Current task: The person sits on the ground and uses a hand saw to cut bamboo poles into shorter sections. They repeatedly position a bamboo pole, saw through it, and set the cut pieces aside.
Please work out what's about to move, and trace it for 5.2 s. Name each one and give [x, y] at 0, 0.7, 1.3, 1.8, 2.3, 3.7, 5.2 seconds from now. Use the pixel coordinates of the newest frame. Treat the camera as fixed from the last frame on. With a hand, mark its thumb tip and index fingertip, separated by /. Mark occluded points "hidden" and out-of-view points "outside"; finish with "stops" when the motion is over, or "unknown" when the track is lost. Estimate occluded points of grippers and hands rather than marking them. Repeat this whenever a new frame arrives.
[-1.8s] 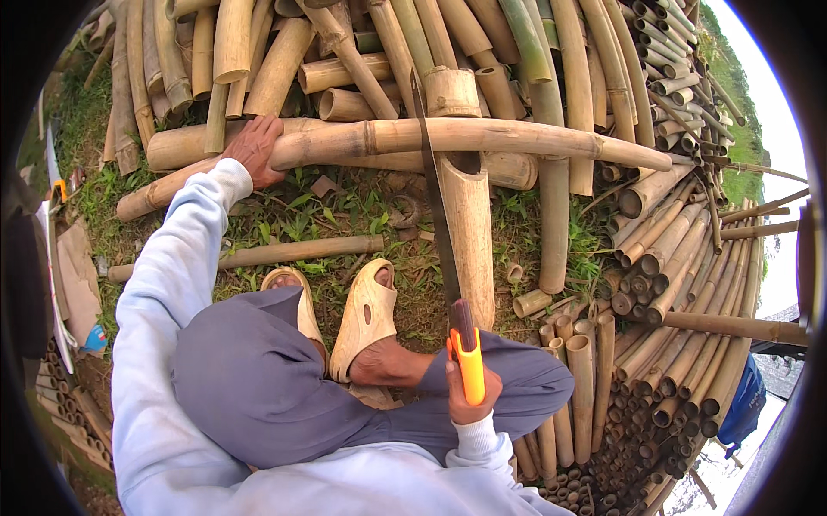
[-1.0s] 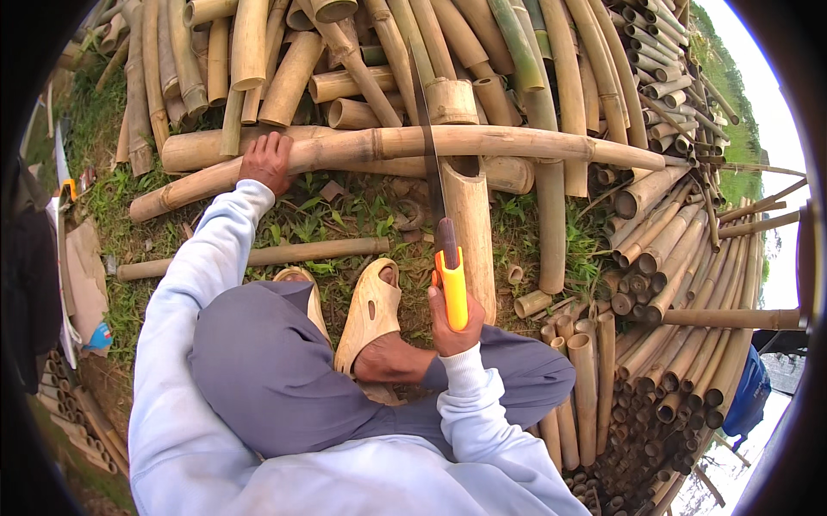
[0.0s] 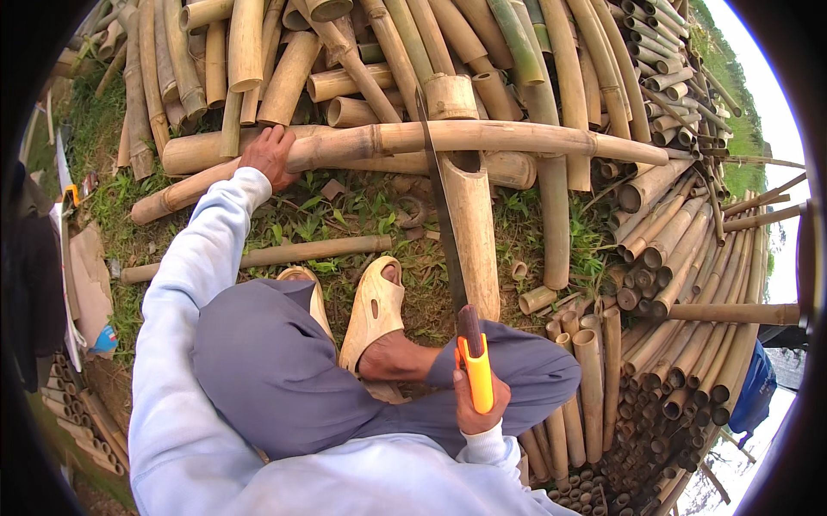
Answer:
hand saw with orange handle: [459, 284] [452, 237] [444, 185] [437, 185] [438, 179] stops
long tan bamboo pole: [401, 138] [402, 145] [402, 128] [376, 127] stops
left hand: [291, 172]/[291, 140] [295, 173]/[295, 140] [301, 201]/[285, 147] [282, 375]/[232, 325] [306, 422]/[309, 413] [310, 422]/[313, 411] [311, 430]/[316, 416]
right hand: [457, 370]/[463, 363] [452, 313]/[458, 302] [424, 252]/[434, 246] [421, 245]/[431, 241] [422, 244]/[430, 234] [422, 245]/[430, 238] [429, 241]/[432, 232]

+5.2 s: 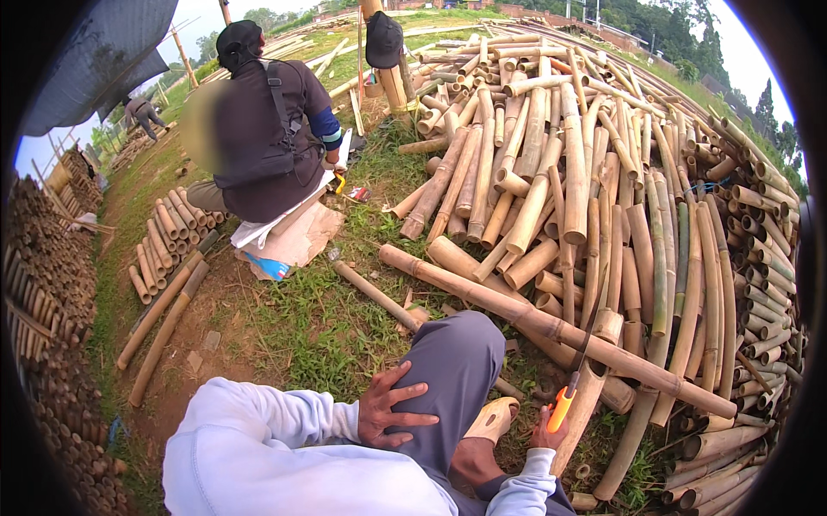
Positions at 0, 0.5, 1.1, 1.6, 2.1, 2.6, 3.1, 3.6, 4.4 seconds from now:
left hand: [409, 433]/[433, 421] [410, 432]/[434, 420] [411, 432]/[435, 421] [411, 435]/[433, 413] [398, 392]/[407, 361] [368, 404]/[369, 408] [398, 362]/[403, 355] [460, 356]/[475, 307] [450, 303]/[456, 318]

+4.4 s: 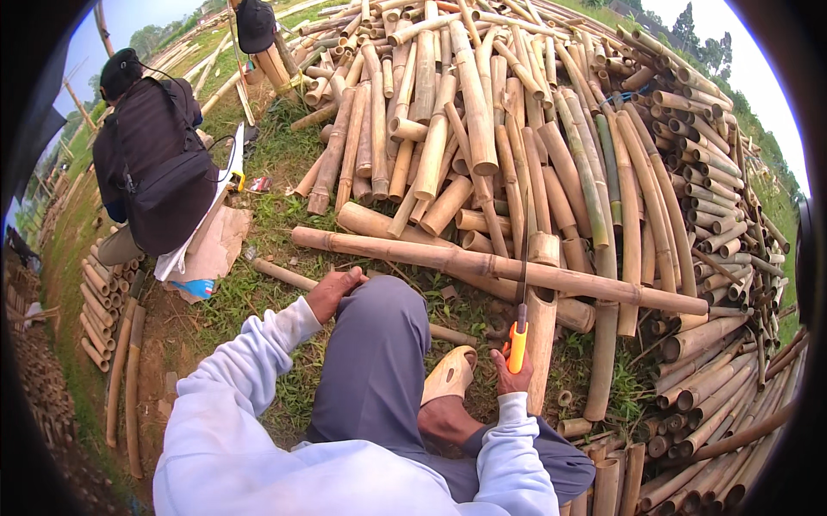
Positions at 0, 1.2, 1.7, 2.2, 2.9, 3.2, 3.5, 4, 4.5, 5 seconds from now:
hand saw with orange handle: [522, 307] [520, 312] [515, 361] [516, 362] [505, 327] [506, 351] [505, 329] [505, 344] [509, 319] [509, 337]
left hand: [360, 274]/[373, 286] [417, 277]/[423, 258] [413, 273]/[422, 255] [416, 273]/[426, 250] [403, 271]/[414, 251] [408, 276]/[415, 255] stops
right hand: [493, 352]/[505, 351] [501, 362]/[507, 356] [499, 413]/[507, 406] [499, 415]/[507, 408] [482, 380]/[486, 383] [489, 402]/[497, 400] [489, 384]/[493, 385] [485, 397]/[492, 396] [496, 364]/[499, 366] [491, 391]/[495, 394]

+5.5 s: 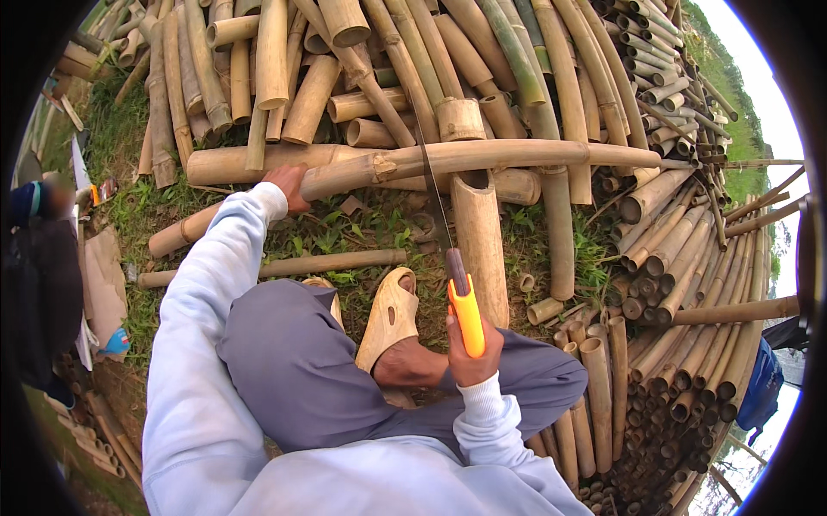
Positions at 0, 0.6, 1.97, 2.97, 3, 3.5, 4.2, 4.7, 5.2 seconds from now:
hand saw with orange handle: [451, 245] [453, 285] [457, 268] [464, 278] [462, 280] [464, 271] [457, 235] [463, 277] [460, 261]
right hand: [451, 326]/[457, 322] [448, 353]/[455, 351] [456, 338]/[462, 341] [469, 354]/[475, 353] [467, 358]/[473, 357] [464, 346]/[471, 338] [456, 315]/[461, 312] [459, 346]/[465, 341] [456, 332]/[463, 329]

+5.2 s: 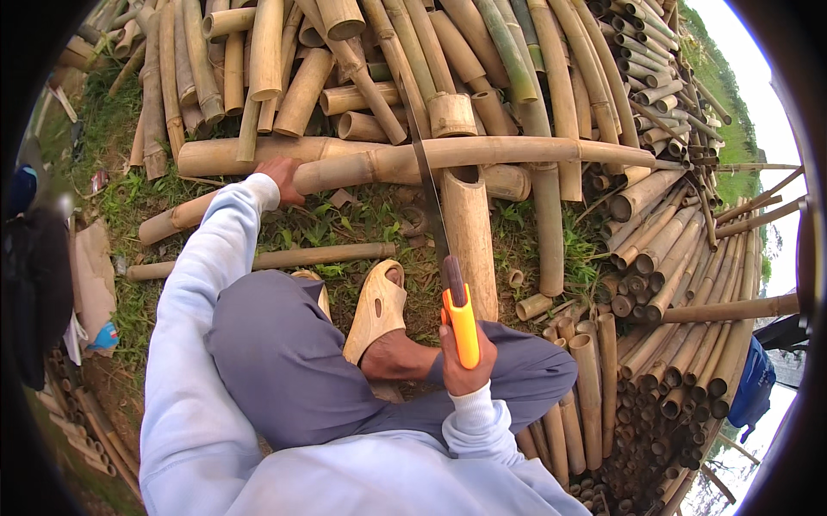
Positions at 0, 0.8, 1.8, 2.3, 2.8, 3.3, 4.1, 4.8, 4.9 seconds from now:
hand saw with orange handle: [447, 254] [437, 207] [429, 212] [437, 203] [435, 230] [431, 215] [444, 214] [435, 213] [438, 232]
left hand: [298, 199]/[300, 171] [295, 199]/[300, 172] [295, 200]/[300, 170] [302, 215]/[304, 189] [299, 209]/[299, 180] [301, 214]/[298, 187] [298, 204]/[296, 170] stops
right hand: [444, 325]/[450, 323] [436, 283]/[442, 288] [431, 290]/[436, 290] [435, 273]/[441, 270] [434, 299]/[440, 295] [432, 284]/[438, 284] [439, 280]/[446, 278] [437, 279]/[442, 277] [439, 297]/[446, 295]

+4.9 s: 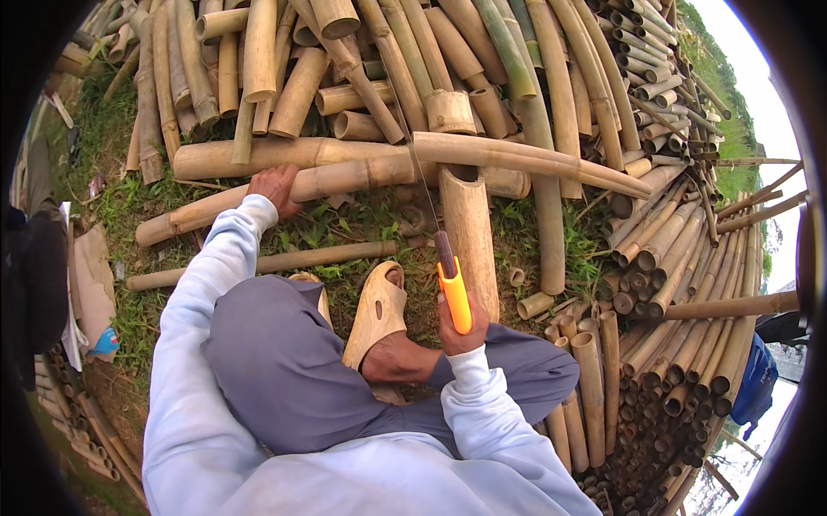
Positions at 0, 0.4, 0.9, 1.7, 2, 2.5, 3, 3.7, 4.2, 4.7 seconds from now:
hand saw with orange handle: [439, 232] [443, 250] [456, 262] [465, 252] [468, 253] [486, 289] [477, 250] [489, 265] [469, 262] [488, 282]
long tan bamboo pole: [390, 170] [388, 173] [389, 166] [400, 157] [392, 153] [389, 156] [396, 149] [373, 184] [367, 205] [367, 216]
left hand: [294, 206]/[293, 175] [292, 204]/[292, 174] [290, 203]/[294, 168] [302, 208]/[301, 172] [298, 207]/[293, 177] [286, 192]/[289, 160] [302, 198]/[304, 161] [288, 198]/[294, 168] [297, 213]/[303, 185] [285, 242]/[295, 209]
right hand: [440, 298]/[447, 296] [446, 321]/[453, 321] [456, 332]/[462, 331] [461, 324]/[467, 328] [477, 334]/[483, 336] [491, 360]/[496, 359] [478, 321]/[483, 315] [484, 366]/[492, 350] [461, 345]/[469, 329] [474, 365]/[482, 350]

